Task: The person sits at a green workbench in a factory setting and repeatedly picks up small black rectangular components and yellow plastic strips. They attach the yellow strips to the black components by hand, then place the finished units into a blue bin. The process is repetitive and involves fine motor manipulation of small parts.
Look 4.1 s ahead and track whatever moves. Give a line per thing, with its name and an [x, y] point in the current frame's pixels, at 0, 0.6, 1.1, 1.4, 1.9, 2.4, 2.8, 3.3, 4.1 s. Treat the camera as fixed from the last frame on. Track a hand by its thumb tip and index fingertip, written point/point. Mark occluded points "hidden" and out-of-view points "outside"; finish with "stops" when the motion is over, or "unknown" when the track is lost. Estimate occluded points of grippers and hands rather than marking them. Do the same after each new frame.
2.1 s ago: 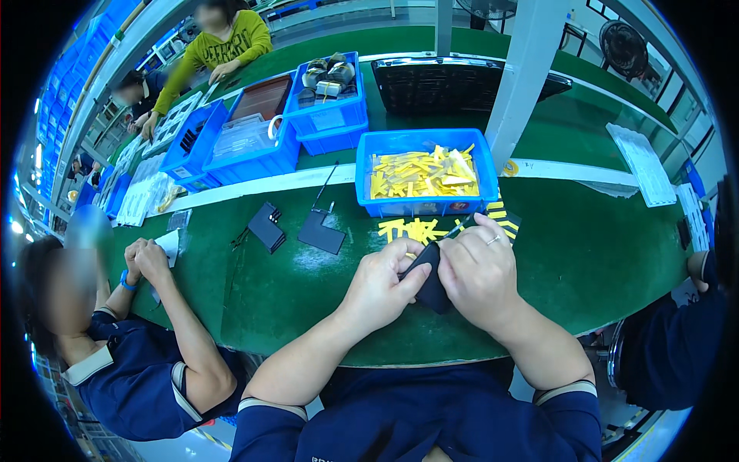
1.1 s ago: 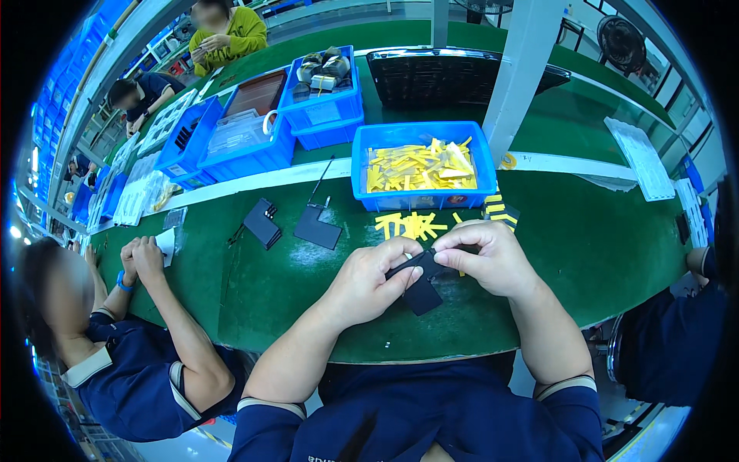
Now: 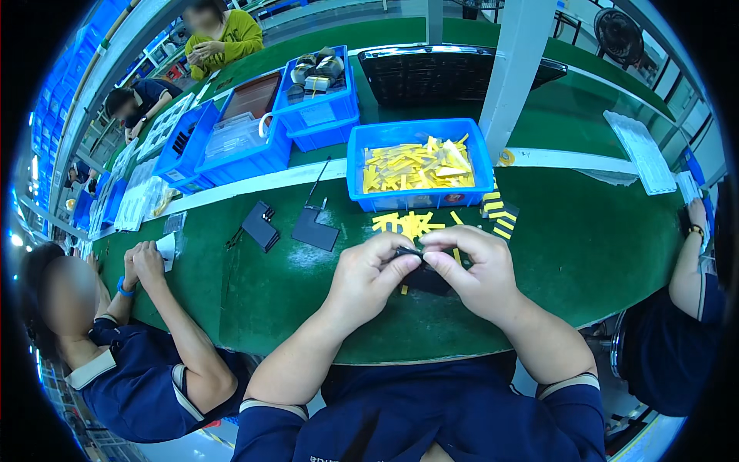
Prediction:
black L-shaped component with cable: [423, 273] [419, 274] [422, 295] [421, 300] [422, 275] [424, 265] stops
left hand: [416, 262]/[412, 249] [415, 261]/[414, 253] [421, 277]/[421, 269] [421, 282]/[422, 274] [417, 267]/[413, 225] [415, 260]/[410, 250] stops
right hand: [429, 259]/[432, 249] [427, 267]/[434, 259] [425, 280]/[433, 271] [425, 283]/[432, 272] [430, 261]/[426, 247] [429, 252]/[425, 245] stops

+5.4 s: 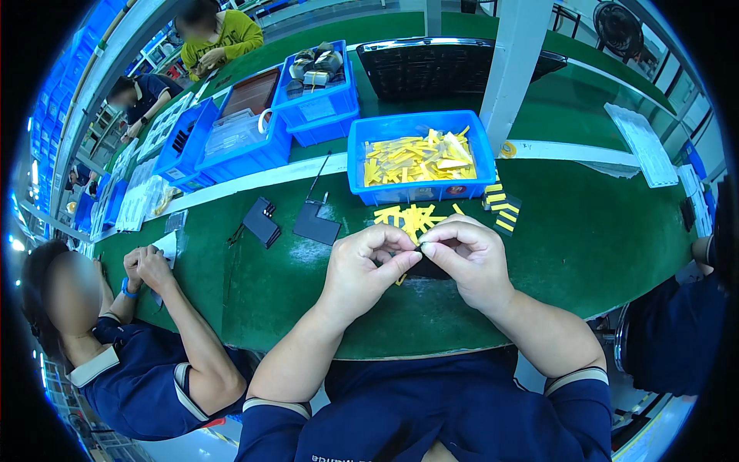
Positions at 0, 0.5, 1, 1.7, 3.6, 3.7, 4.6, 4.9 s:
black L-shaped component with cable: [426, 264] [424, 264] [424, 267] [427, 271] [414, 272] stops
right hand: [430, 248]/[425, 242] [430, 250]/[426, 243] [430, 253]/[426, 245] [432, 251]/[426, 242] [436, 258]/[436, 249] [437, 256]/[438, 248] [429, 262]/[433, 255] [430, 263]/[434, 255]

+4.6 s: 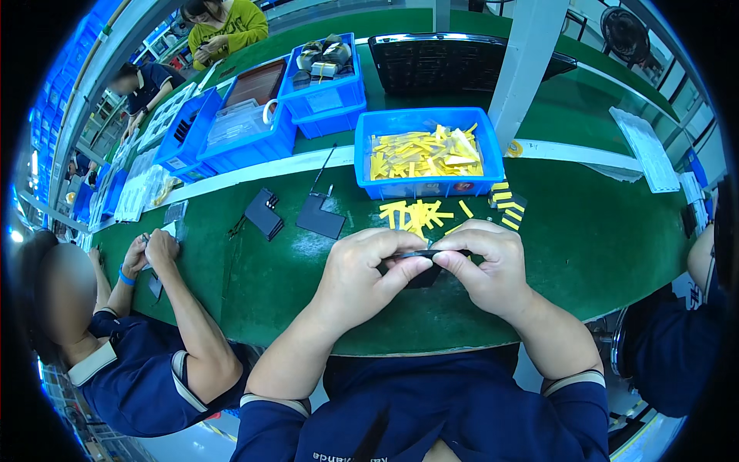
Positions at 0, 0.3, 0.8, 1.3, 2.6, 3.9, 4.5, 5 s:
black L-shaped component with cable: [423, 269] [423, 270] [419, 262] [414, 260] [260, 214] stops
black L-shaped component with cable: [318, 218] [318, 218] [318, 218] [318, 218] [325, 224] [424, 272] [424, 284] [428, 283]
left hand: [423, 259]/[418, 248] [416, 260]/[413, 251] [409, 251]/[405, 241] [405, 245]/[401, 237] [326, 208]/[300, 189] [419, 254]/[413, 239] [425, 266]/[425, 248] [435, 263]/[432, 248]
right hand: [437, 258]/[441, 251] [437, 260]/[442, 252] [442, 248]/[440, 239] [439, 246]/[440, 234] [431, 265]/[425, 248] [441, 243]/[438, 242] [443, 255]/[443, 248] [458, 253]/[457, 248]

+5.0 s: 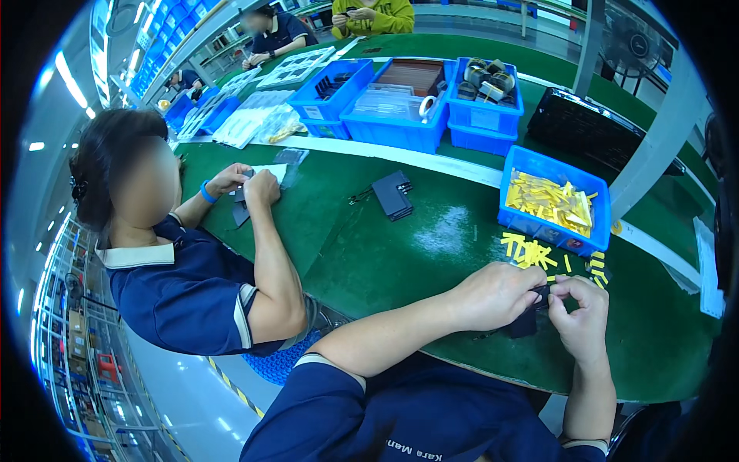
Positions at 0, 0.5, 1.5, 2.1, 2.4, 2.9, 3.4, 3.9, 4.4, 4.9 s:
black L-shaped component with cable: [529, 312] [527, 306] [539, 286] [540, 303] [535, 311] [536, 290] [538, 287] [539, 288] [543, 293] [542, 296]
left hand: [536, 298]/[538, 284] [537, 296]/[533, 286] [533, 274]/[537, 266] [532, 288]/[534, 282] [531, 297]/[531, 292] [533, 284]/[536, 255] [528, 282]/[530, 269] [528, 283]/[528, 272] [530, 283]/[533, 271] [523, 279]/[529, 275]
right hand: [554, 297]/[556, 293] [554, 290]/[556, 283] [544, 289]/[549, 284] [543, 297]/[551, 293] [540, 303]/[550, 298] [543, 290]/[550, 276] [542, 279]/[542, 271] stops

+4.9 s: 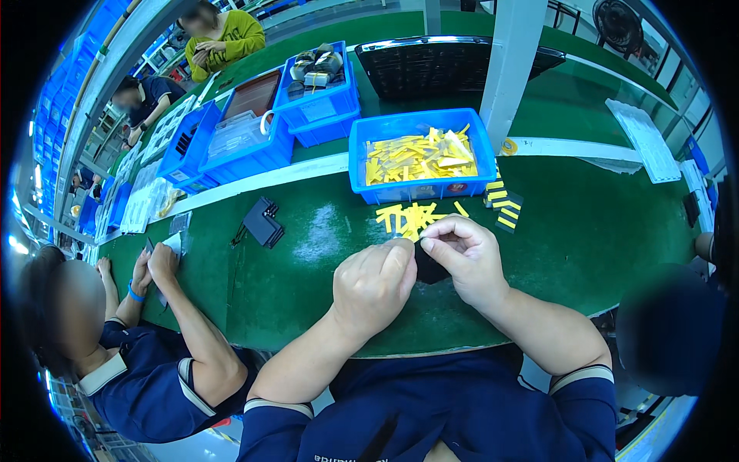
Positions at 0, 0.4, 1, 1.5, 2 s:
right hand: [426, 243]/[424, 237] [426, 243]/[423, 238] [440, 234]/[438, 230] [438, 236]/[438, 231] [433, 247]/[425, 233]

